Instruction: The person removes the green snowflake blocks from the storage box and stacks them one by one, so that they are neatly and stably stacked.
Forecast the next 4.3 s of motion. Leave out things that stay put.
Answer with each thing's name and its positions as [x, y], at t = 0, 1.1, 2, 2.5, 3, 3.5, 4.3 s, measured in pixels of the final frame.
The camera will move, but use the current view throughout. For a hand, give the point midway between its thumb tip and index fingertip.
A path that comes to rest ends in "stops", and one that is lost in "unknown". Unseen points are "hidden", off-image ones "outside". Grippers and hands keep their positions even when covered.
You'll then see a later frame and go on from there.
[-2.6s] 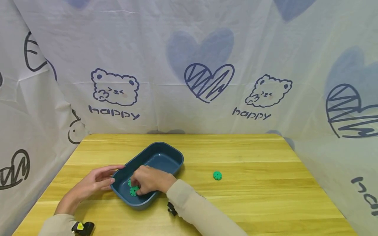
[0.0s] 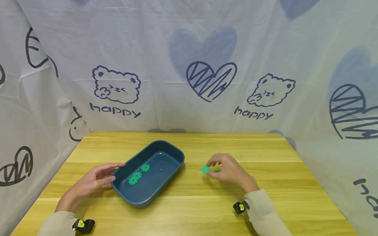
green snowflake block: [206, 169] [219, 172] stops
right hand: [204, 168] [217, 170] stops

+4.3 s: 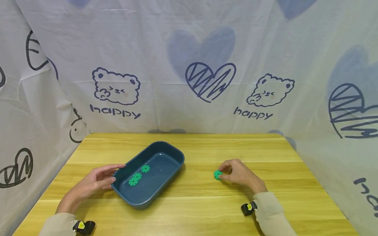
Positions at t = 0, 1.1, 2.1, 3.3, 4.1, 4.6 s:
right hand: [216, 172] [199, 167] [157, 170] [136, 179] stops

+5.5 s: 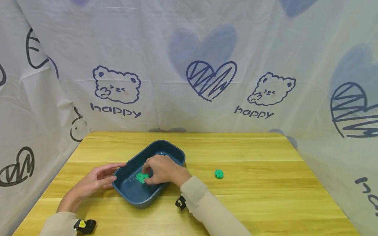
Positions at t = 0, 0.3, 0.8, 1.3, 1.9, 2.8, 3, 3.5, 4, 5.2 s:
green snowflake block: [144, 178] [153, 174] [173, 168] [191, 166] [211, 167] [219, 171] stops
right hand: [146, 175] [154, 171] [174, 166] [190, 164] [209, 166] [217, 169] stops

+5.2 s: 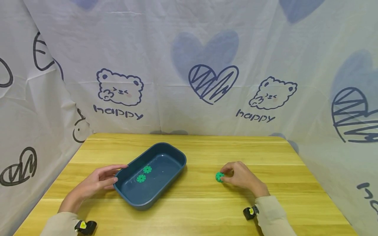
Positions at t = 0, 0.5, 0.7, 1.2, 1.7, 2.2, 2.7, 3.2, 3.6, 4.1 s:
right hand: [217, 173] [217, 174] [217, 172] [202, 163] [179, 160] [163, 167] [153, 171] [145, 176] stops

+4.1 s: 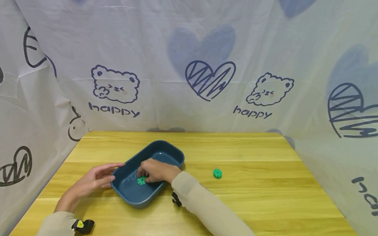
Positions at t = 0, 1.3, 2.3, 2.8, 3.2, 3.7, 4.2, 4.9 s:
green snowflake block: [142, 180] [154, 173] [199, 164] [211, 167] [215, 170] [217, 171] stops
right hand: [143, 176] [155, 169] [197, 162] [209, 165] [212, 168] [214, 168] stops

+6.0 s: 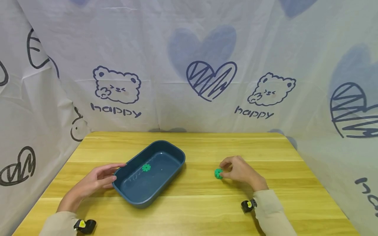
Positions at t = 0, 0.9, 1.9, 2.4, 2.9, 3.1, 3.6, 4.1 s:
right hand: [216, 168] [178, 161] [154, 165] [148, 168] [149, 168] [151, 168] [152, 169] [154, 168]

